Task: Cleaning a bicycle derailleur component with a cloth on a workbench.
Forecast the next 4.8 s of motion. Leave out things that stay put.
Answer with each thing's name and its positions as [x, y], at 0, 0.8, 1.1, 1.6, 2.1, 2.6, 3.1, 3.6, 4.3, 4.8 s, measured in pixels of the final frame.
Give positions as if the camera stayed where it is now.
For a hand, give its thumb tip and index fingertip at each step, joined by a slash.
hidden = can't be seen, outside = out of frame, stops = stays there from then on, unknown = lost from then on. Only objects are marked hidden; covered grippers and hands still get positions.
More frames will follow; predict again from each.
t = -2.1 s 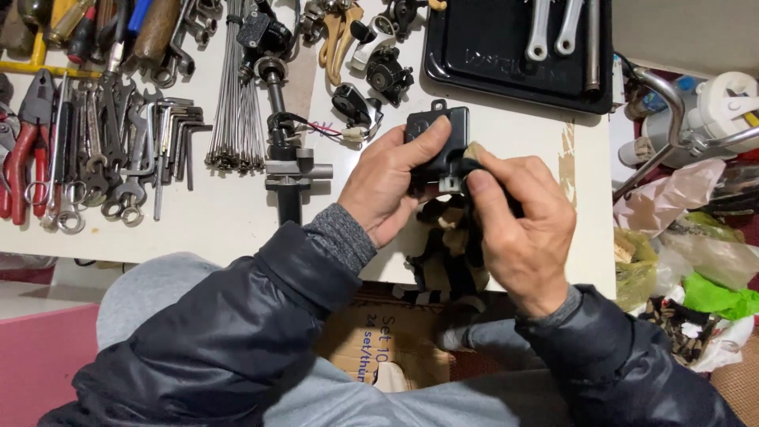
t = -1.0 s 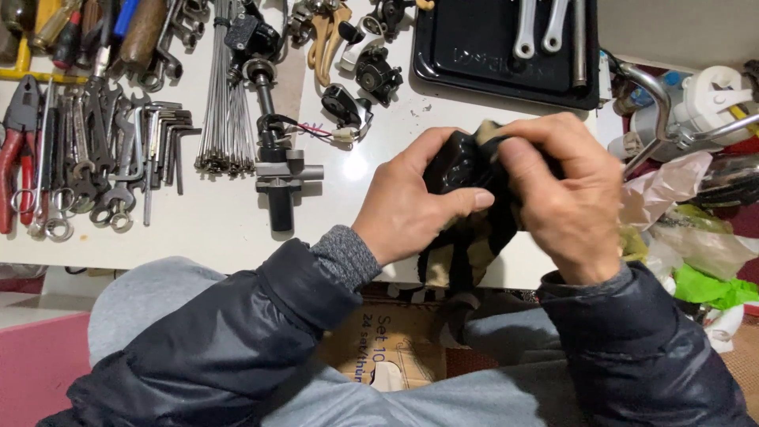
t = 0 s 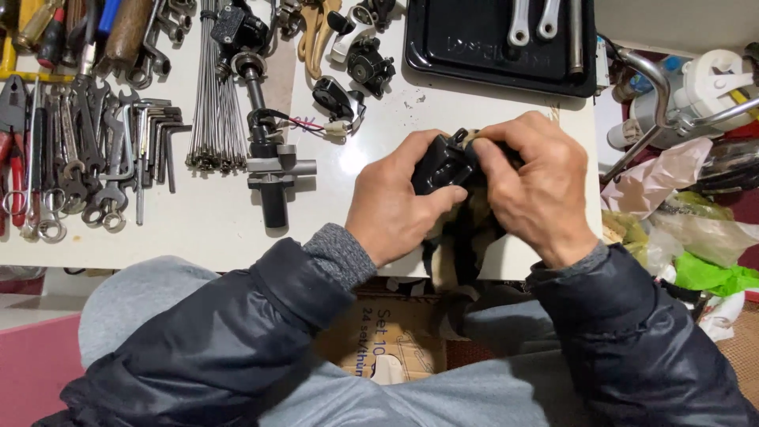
black plastic module with white connector: [444, 166] [449, 174] [444, 175] [453, 182] [458, 176] [460, 173] [458, 162] [424, 137] [437, 138] [424, 127]
black and tan striped cloth: [466, 221] [475, 228] [474, 220] [479, 218] [490, 209] [491, 207] [503, 200] [470, 208] [459, 219] [450, 219]
left hand: [460, 193]/[446, 142] [460, 201]/[455, 155] [468, 206]/[459, 157] [462, 210]/[462, 154] [467, 201]/[470, 150] [470, 200]/[466, 148] [479, 196]/[460, 139] [421, 116]/[432, 122] [446, 140]/[450, 126] [438, 135]/[434, 120]
right hand: [481, 138]/[478, 141] [486, 154]/[476, 142] [476, 150]/[477, 137] [476, 147]/[473, 144] [520, 117]/[514, 113] [521, 133]/[507, 117] [536, 127]/[540, 106] [517, 136]/[510, 115] [497, 140]/[501, 123] [468, 163]/[469, 116]

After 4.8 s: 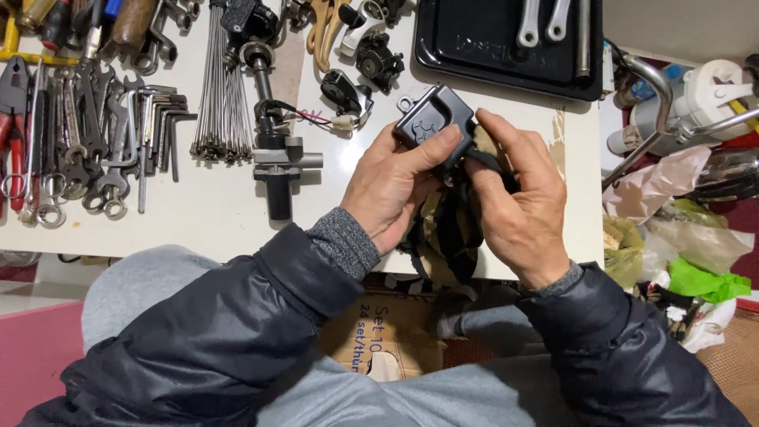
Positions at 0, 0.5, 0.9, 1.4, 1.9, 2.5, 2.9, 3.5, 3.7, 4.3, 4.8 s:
black plastic module with white connector: [435, 123] [425, 130] [427, 133] [434, 141] [439, 144] [430, 141] [444, 148] [441, 145] [445, 146] [442, 148] [436, 141]
black and tan striped cloth: [458, 216] [471, 203] [454, 216] [465, 205] [461, 215] [461, 212] [461, 220] [457, 218] [458, 219] [455, 225] [461, 220]
left hand: [451, 131]/[445, 117] [449, 132]/[419, 124] [455, 145]/[429, 131] [465, 145]/[428, 139] [472, 156]/[432, 135] [461, 147]/[423, 136] [470, 161]/[428, 141] [464, 158]/[425, 135] [471, 161]/[428, 135] [465, 161]/[428, 138] [458, 149]/[427, 135]
right hand: [478, 161]/[481, 113] [525, 134]/[522, 104] [477, 154]/[483, 106] [507, 134]/[502, 117] [483, 155]/[494, 130] [487, 144]/[498, 132] [494, 154]/[500, 140] [490, 157]/[504, 144] [493, 151]/[505, 143] [489, 162]/[496, 144] [493, 151]/[494, 134]

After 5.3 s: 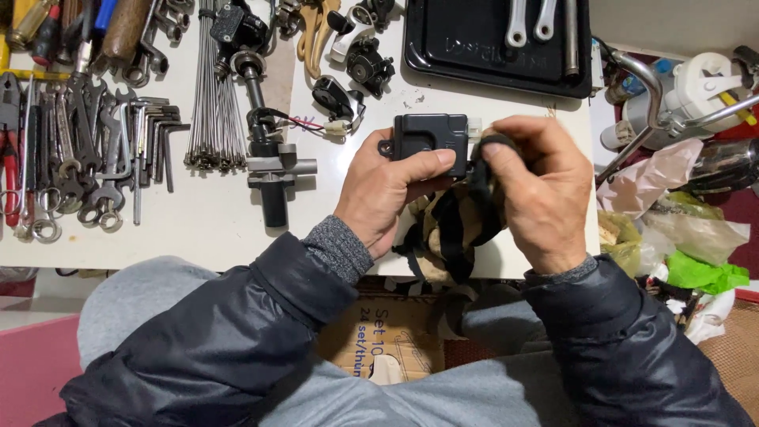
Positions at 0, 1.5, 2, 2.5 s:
black and tan striped cloth: [455, 218] [462, 199] [450, 234] [450, 234]
left hand: [454, 154]/[422, 138] [441, 147]/[418, 130] [454, 163]/[418, 137] [459, 171]/[423, 139]
right hand: [490, 144]/[495, 120] [522, 140]/[536, 124] [456, 207]/[465, 107] [450, 197]/[452, 131]

